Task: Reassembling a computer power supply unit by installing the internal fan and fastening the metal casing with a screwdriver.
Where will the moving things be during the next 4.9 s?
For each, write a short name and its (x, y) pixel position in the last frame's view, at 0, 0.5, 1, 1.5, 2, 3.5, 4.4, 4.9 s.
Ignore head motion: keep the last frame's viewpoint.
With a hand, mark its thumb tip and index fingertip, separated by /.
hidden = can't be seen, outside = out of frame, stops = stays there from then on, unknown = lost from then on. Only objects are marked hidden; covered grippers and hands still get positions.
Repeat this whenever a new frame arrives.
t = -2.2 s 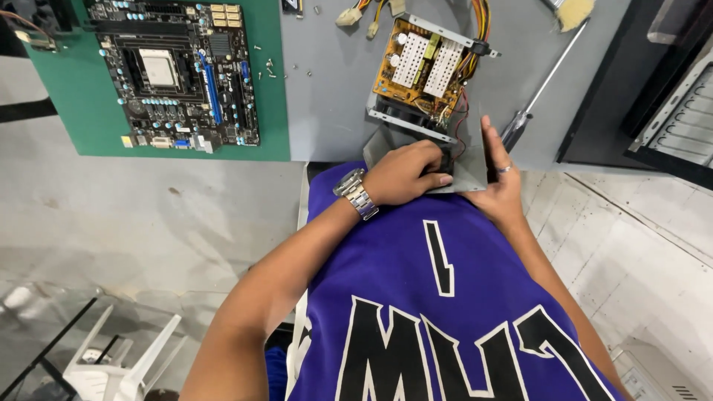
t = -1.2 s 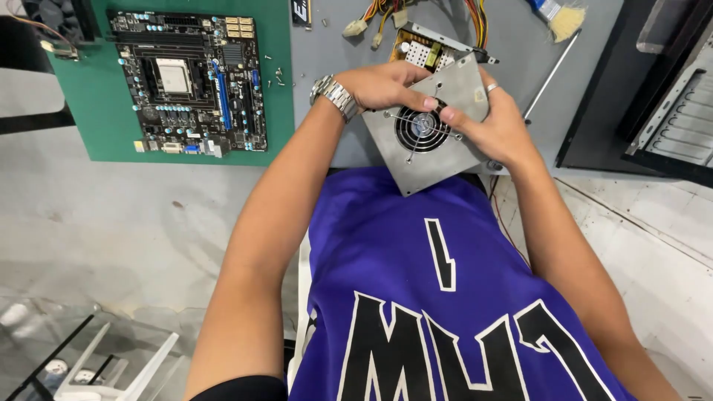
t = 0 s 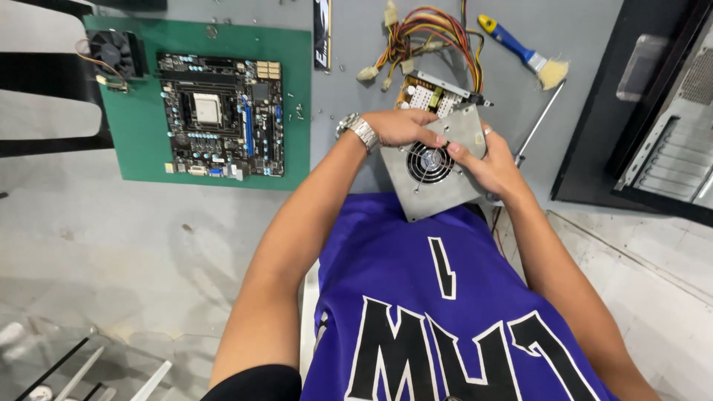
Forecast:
grey metal power supply cover with fan: (432, 162) (439, 168) (449, 157) (448, 152) (442, 147) stops
long screwdriver with dark handle: (528, 140) (528, 140) (528, 140) (528, 140) (524, 146) (687, 159) (692, 193) (680, 216)
small screw: hidden hidden hidden hidden hidden hidden (522, 168) (521, 220)
left hand: (445, 145)/(450, 138) (433, 84)/(427, 81) (411, 120)/(414, 136) (430, 147)/(413, 137) (360, 117)/(358, 115) (440, 106)/(444, 100) (515, 174)/(518, 164) (513, 220)/(516, 209)
right hand: (444, 143)/(459, 122) (454, 149)/(472, 131) (473, 142)/(486, 137) (475, 137)/(504, 131) (528, 136)/(533, 136) outside outside outside

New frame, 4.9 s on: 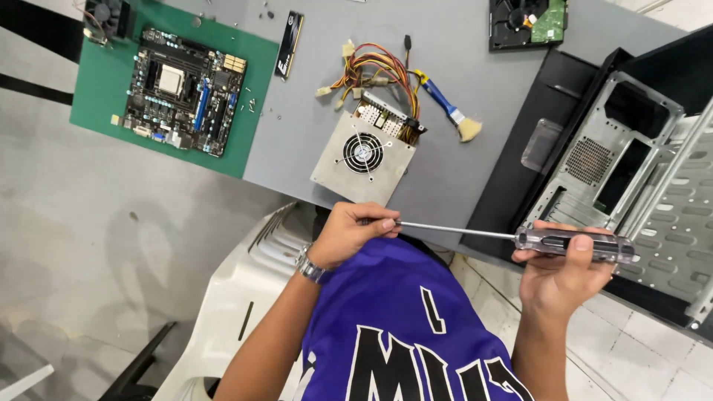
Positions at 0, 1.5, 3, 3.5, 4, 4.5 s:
grey metal power supply cover with fan: (362, 159) (364, 168) (369, 173) stops
long screwdriver with dark handle: (516, 237) (514, 211) (436, 150) (405, 122) (418, 141) (399, 134)
small screw: (398, 223) (409, 160) (373, 129) hidden hidden hidden
left hand: (393, 224)/(400, 216) (382, 167)/(402, 124) (385, 173)/(383, 153) (387, 172)/(385, 153) (386, 171)/(380, 153) (388, 173)/(387, 154)
right hand: (582, 235)/(583, 235) (533, 213)/(570, 218) (433, 152)/(471, 143) (385, 116)/(424, 123) (397, 121)/(418, 133) (384, 138)/(410, 122)

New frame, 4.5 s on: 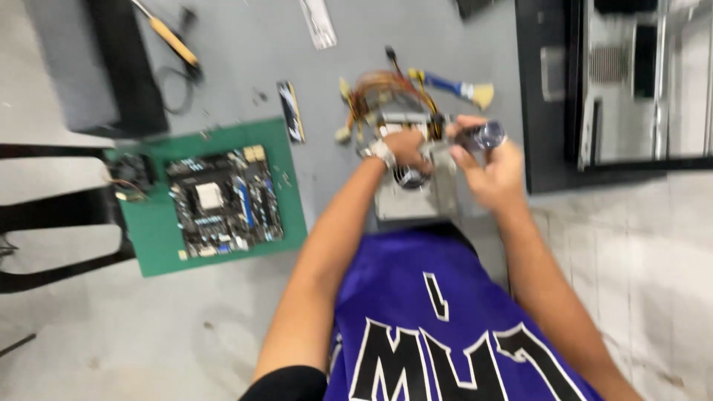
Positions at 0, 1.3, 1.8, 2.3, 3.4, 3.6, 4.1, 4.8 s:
long screwdriver with dark handle: (468, 139) (482, 134) (478, 144) (472, 138) (560, 186) (559, 201) (538, 212) (532, 225)
small screw: hidden hidden hidden hidden hidden hidden (412, 221) (412, 243)
left hand: (434, 171)/(420, 155) (439, 170)/(424, 154) (442, 172)/(427, 147) (435, 170)/(423, 155) (314, 148)/(313, 148) (371, 191)/(369, 184) (409, 230)/(407, 222) (411, 246)/(412, 238)
right hand: (448, 148)/(464, 123) (455, 117)/(472, 121) (470, 129)/(483, 130) (446, 124)/(466, 130) (582, 173)/(590, 170) (584, 192)/(580, 190) (566, 200)/(557, 199) (545, 229)/(548, 209)

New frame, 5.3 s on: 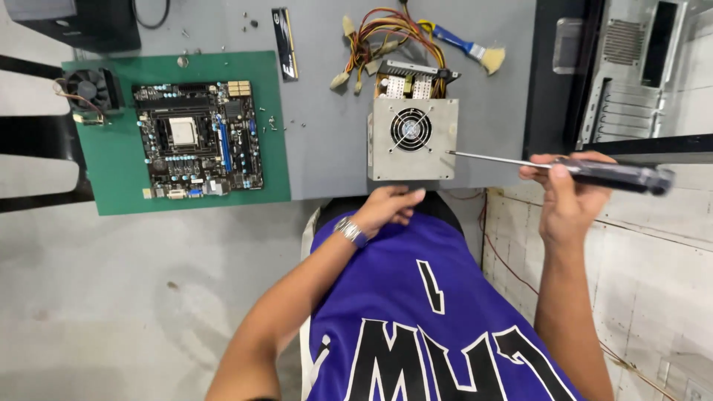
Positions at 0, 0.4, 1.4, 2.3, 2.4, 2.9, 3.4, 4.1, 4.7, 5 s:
grey metal power supply cover with fan: (413, 138) (414, 139) (412, 143) (416, 140) (416, 140) (408, 138) (413, 145) (425, 146) (430, 146) (436, 149)
long screwdriver with dark handle: (560, 168) (535, 156) (476, 147) (489, 136) (489, 137) (461, 162) (444, 170) (458, 149) (466, 146) (462, 140)
small screw: (451, 153) (433, 149) (429, 154) (431, 148) (430, 150) (424, 151) hidden hidden hidden hidden
left hand: (423, 191)/(419, 193) (440, 159)/(430, 170) (432, 161)/(426, 169) (437, 185)/(431, 187) (430, 175)/(424, 179) (429, 161)/(429, 161) (431, 165)/(423, 157) (426, 146)/(402, 141) stops
right hand: (557, 166)/(579, 157) (530, 151)/(549, 141) (443, 162)/(465, 141) (461, 143)/(536, 86) (465, 144)/(522, 97) (480, 174)/(500, 162) (463, 181)/(465, 184) (467, 124)/(473, 134) (487, 102)/(504, 114) (471, 125)/(474, 100)

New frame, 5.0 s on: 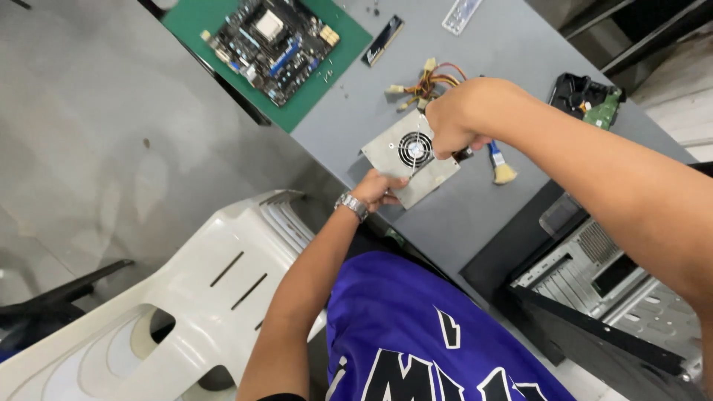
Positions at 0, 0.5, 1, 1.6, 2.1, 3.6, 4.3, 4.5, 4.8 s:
long screwdriver with dark handle: (431, 162) (418, 172) (487, 135) (576, 88) (544, 151) (458, 175) (524, 85) (547, 120) (522, 150)
left hand: (410, 179)/(401, 169) (411, 180)/(401, 172) (406, 181)/(396, 173) (404, 182)/(404, 179) (408, 182)/(403, 177) (415, 174)/(412, 176) (410, 179)/(405, 181) (399, 185)/(393, 187) (344, 165)/(344, 174)
right hand: (444, 152)/(460, 142) (439, 167)/(442, 171) (435, 161)/(432, 168) (579, 99)/(601, 103) (541, 161)/(550, 161) (480, 176)/(477, 175) (539, 98)/(551, 80) (545, 140)/(559, 136) (516, 175)/(532, 166)

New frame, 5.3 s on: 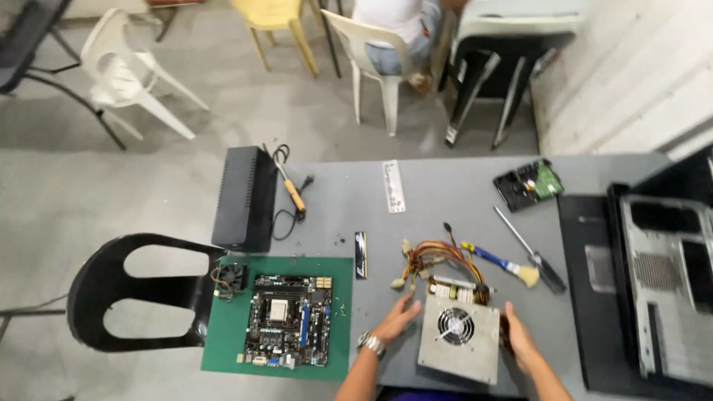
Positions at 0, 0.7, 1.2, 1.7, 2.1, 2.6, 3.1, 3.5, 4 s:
grey metal power supply cover with fan: (459, 338) (462, 349) (461, 358) (474, 368) stops
power supply base with circuit board and cables: (458, 295) (458, 295) (458, 295) (458, 295) (458, 295) (456, 307) (456, 313) stops
left hand: (419, 305)/(412, 296) (448, 339)/(427, 293) (448, 349)/(424, 302) (440, 396)/(431, 341) outside/(431, 339) (420, 326)/(420, 325) (424, 332)/(425, 329) (425, 333)/(427, 329) (420, 393)/(413, 347)
right hand: (506, 306)/(491, 316) (510, 329)/(501, 330) (483, 350)/(496, 333) (494, 397)/(505, 343) (531, 376)/(513, 341) (484, 334)/(485, 330) (480, 332)/(482, 328) (484, 334)/(481, 331) (513, 364)/(497, 336)

